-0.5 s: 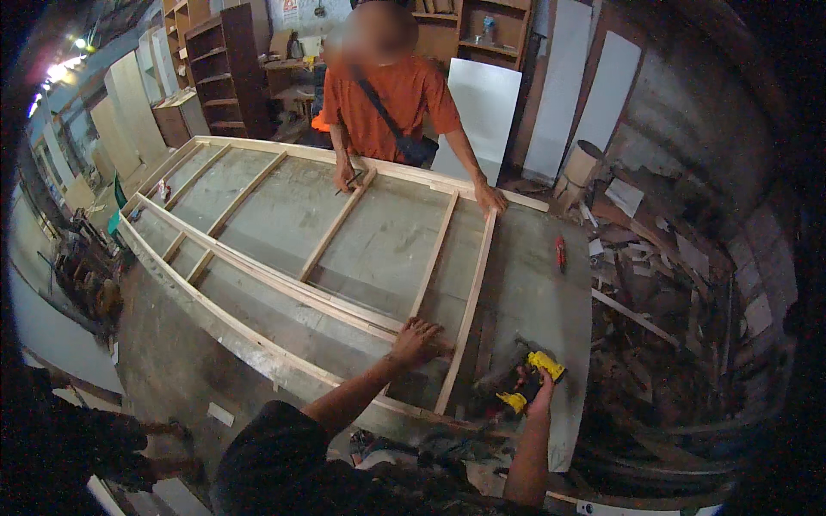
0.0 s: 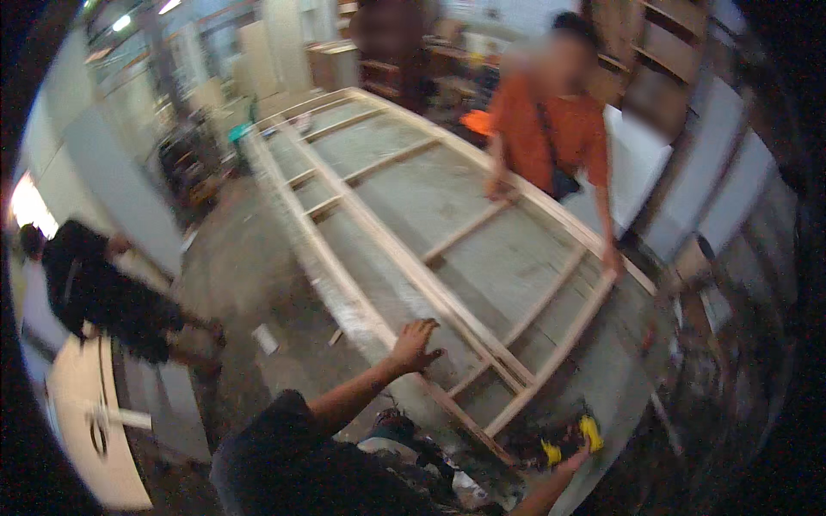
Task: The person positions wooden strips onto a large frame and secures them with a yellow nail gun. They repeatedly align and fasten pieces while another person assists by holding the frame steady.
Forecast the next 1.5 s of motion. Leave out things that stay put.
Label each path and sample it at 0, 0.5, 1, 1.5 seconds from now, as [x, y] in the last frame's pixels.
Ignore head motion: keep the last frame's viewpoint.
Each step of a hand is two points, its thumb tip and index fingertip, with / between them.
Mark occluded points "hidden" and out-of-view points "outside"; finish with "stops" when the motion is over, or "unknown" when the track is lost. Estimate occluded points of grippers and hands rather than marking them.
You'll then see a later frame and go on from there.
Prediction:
yellow nail gun: [577, 439] [582, 435] [579, 435] [593, 434]
large wooden frame: [398, 222] [371, 221] [405, 230] [419, 243]
left hand: [443, 352]/[439, 326] [432, 382]/[426, 367] [422, 379]/[422, 365] [418, 375]/[418, 359]
right hand: [590, 432]/[581, 423] [596, 420]/[586, 413] [592, 432]/[584, 428] [602, 430]/[597, 431]

